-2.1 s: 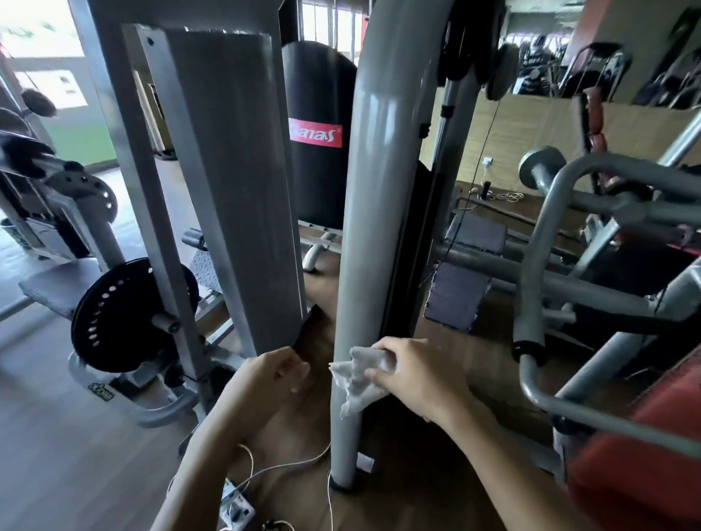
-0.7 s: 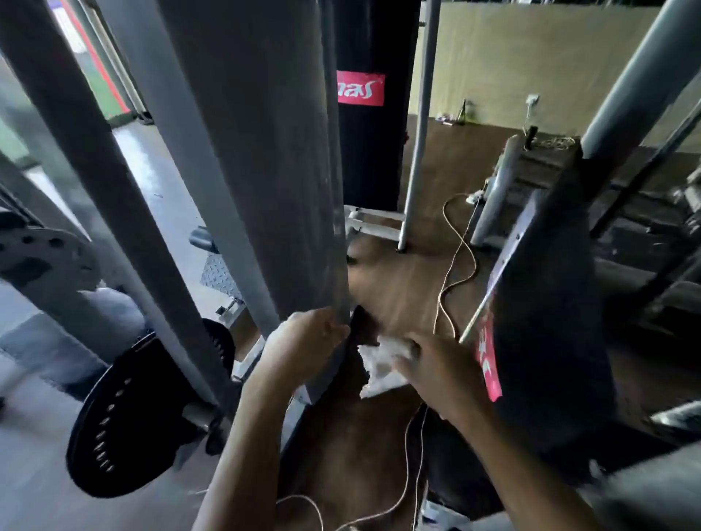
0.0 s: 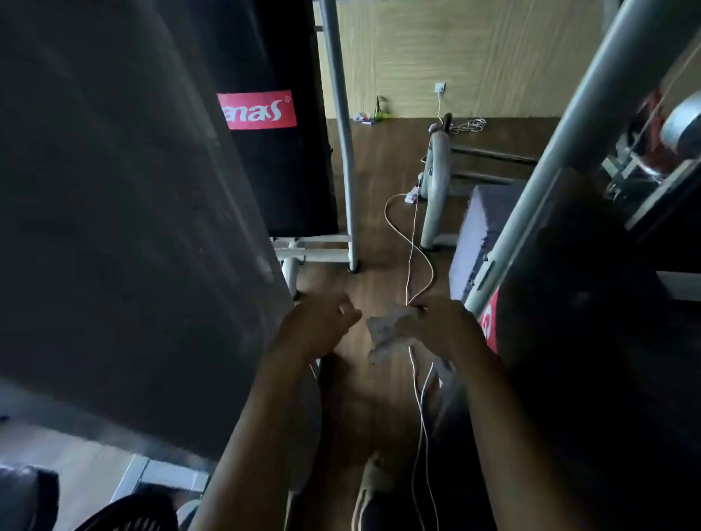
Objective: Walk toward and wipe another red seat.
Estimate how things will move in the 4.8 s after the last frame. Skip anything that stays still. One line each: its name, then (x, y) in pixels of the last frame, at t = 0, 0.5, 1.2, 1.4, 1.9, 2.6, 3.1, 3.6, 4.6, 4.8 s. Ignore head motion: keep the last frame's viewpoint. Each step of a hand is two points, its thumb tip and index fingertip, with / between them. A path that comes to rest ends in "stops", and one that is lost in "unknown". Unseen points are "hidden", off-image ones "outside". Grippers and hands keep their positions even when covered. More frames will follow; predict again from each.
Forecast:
light grey cleaning cloth: (392, 332) (406, 216) (395, 130) (395, 107) (409, 71) (368, 48) (348, 40) (328, 32) (275, 33) (279, 35)
left hand: (361, 304)/(355, 314) (362, 198)/(358, 207) (374, 122)/(370, 128) (380, 99)/(376, 106) (395, 59)/(391, 72) (350, 43)/(348, 45) (338, 36)/(333, 41) (315, 31)/(314, 36) (277, 35)/(280, 39) (287, 38)/(291, 42)
right hand: (395, 310)/(407, 313) (411, 208)/(416, 207) (398, 122)/(402, 122) (397, 100)/(400, 99) (412, 68)/(411, 64) (368, 44)/(369, 43) (348, 38)/(348, 36) (327, 28)/(325, 28) (275, 32)/(270, 32) (279, 34)/(274, 34)

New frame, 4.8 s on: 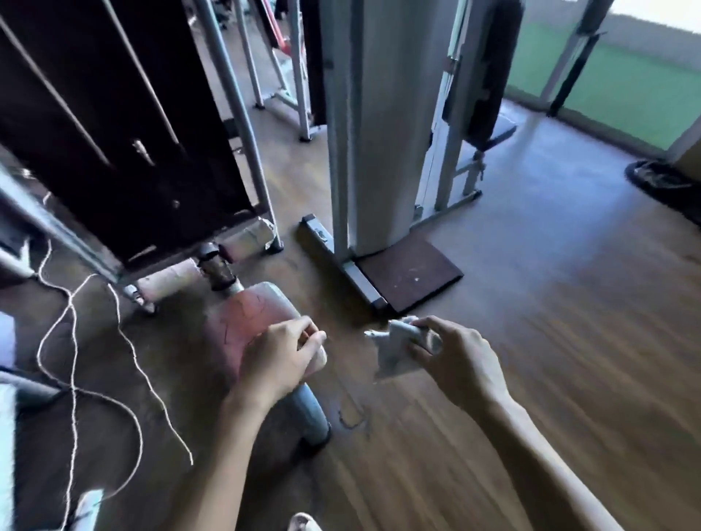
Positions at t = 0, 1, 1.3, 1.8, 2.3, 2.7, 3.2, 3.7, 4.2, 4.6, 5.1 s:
light grey cleaning cloth: (399, 347) (273, 345) (264, 360) (266, 361) (270, 360) (266, 366) (270, 372) (266, 368) (264, 368) (264, 369) (288, 357)
left hand: (317, 331)/(305, 343) (225, 355)/(230, 358) (234, 370)/(230, 364) (234, 373)/(226, 362) (234, 374)/(225, 362) (232, 374)/(226, 363) (231, 374)/(226, 362) (231, 375)/(226, 362) (232, 374)/(228, 362) (232, 374)/(229, 362) (243, 366)/(231, 361)
right hand: (398, 346)/(398, 321) (273, 340)/(275, 331) (267, 365)/(264, 354) (258, 371)/(257, 360) (264, 369)/(262, 357) (257, 375)/(256, 364) (265, 381)/(261, 371) (260, 381)/(254, 370) (256, 378)/(246, 369) (258, 378)/(245, 370) (287, 363)/(280, 346)

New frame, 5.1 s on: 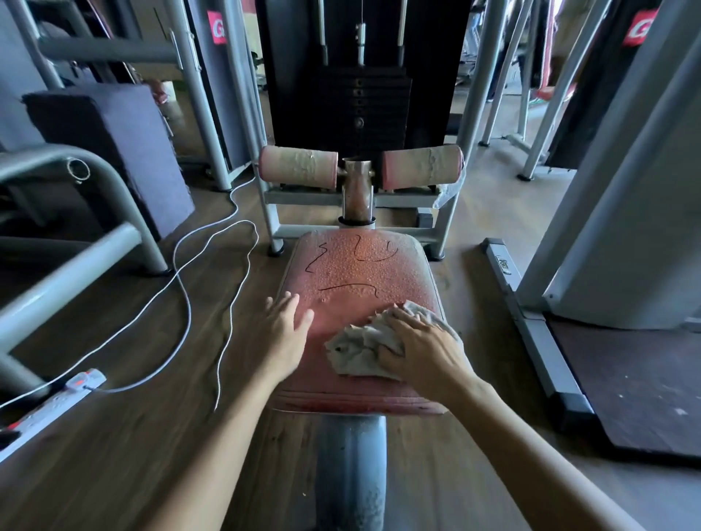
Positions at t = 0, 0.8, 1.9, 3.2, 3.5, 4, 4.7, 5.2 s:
light grey cleaning cloth: (383, 342) (361, 307) (339, 289) (381, 337) (386, 334) (392, 330) (409, 315) (427, 301)
left hand: (305, 310)/(296, 295) (289, 312)/(285, 291) (269, 311)/(281, 295) (296, 314)/(292, 293) (323, 322)/(328, 298) (340, 321)/(333, 292) (368, 327)/(343, 304) (363, 327)/(351, 304)
right hand: (376, 348)/(381, 316) (342, 317)/(340, 294) (316, 300)/(314, 279) (374, 344)/(369, 309) (389, 336)/(382, 306) (384, 329)/(385, 301) (409, 322)/(396, 298) (434, 299)/(427, 290)

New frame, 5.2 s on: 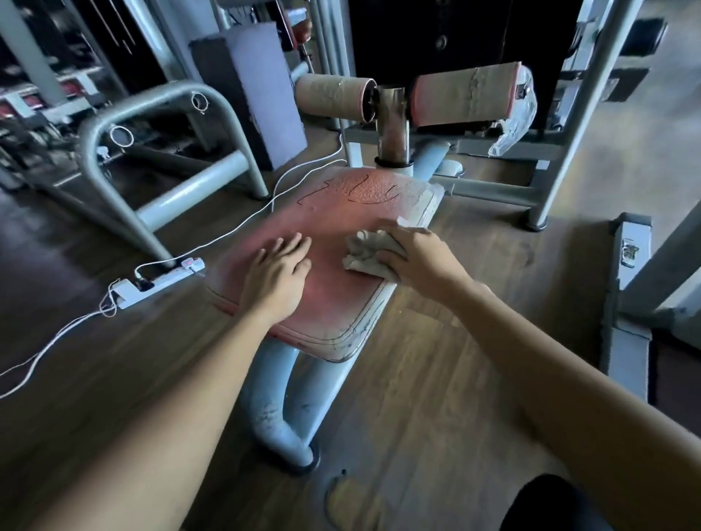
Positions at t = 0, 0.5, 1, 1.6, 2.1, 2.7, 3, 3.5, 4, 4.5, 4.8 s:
light grey cleaning cloth: (375, 251) (354, 327) (352, 318) (363, 298) (375, 303) (381, 292) (385, 290) (387, 293) (376, 304) (371, 311) (377, 300)
right hand: (379, 249)/(382, 240) (360, 332)/(365, 311) (362, 325)/(360, 296) (369, 305)/(386, 271) (384, 304)/(381, 287) (386, 290)/(377, 285) (398, 279)/(387, 289) (394, 284)/(388, 298) (383, 293)/(378, 301) (375, 300)/(369, 293) (385, 281)/(383, 265)

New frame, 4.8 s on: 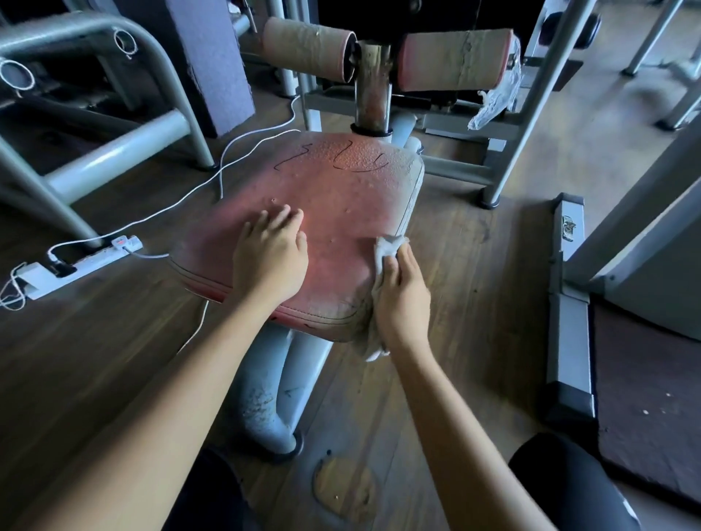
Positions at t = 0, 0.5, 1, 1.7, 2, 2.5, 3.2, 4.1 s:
light grey cleaning cloth: (383, 274) (387, 268) (392, 264) (400, 234) (397, 247) (401, 231) (415, 194) (414, 194)
left hand: (296, 232)/(295, 210) (314, 236)/(298, 211) (347, 212)/(321, 190) (339, 211)/(321, 186) (339, 211)/(320, 185) (340, 209)/(319, 186) stops
right hand: (394, 254)/(388, 237) (398, 245)/(396, 237) (397, 244)/(392, 244) (408, 216)/(403, 224) (400, 237)/(391, 229) (408, 209)/(405, 218) (421, 173)/(420, 187) (419, 171)/(419, 187)

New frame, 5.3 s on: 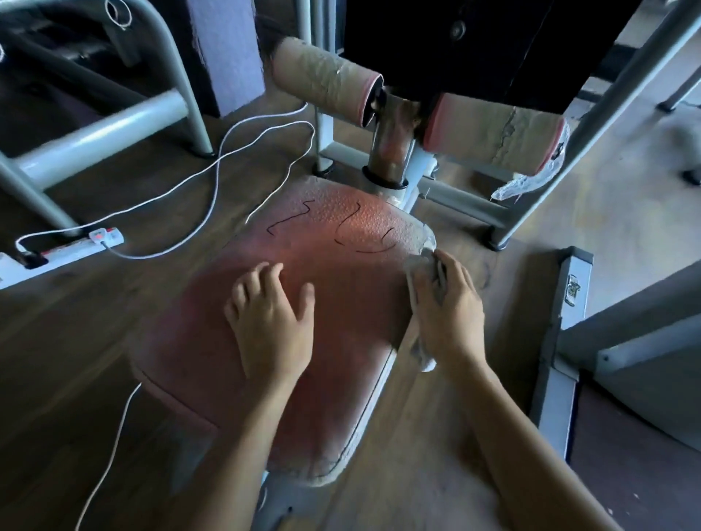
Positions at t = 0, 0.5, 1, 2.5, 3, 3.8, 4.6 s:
light grey cleaning cloth: (422, 292) (370, 227) (360, 221) (373, 245) (320, 218) (314, 203) (311, 217)
left hand: (304, 287)/(275, 270) (301, 286)/(256, 272) (308, 289)/(255, 255) (293, 294)/(249, 262) (279, 306)/(216, 268) (279, 299)/(213, 266) (279, 300)/(207, 267)
right hand: (422, 261)/(433, 244) (366, 250)/(354, 217) (348, 247)/(336, 234) (364, 266)/(342, 249) (279, 252)/(264, 241) (263, 220)/(258, 216) (266, 239)/(254, 234)

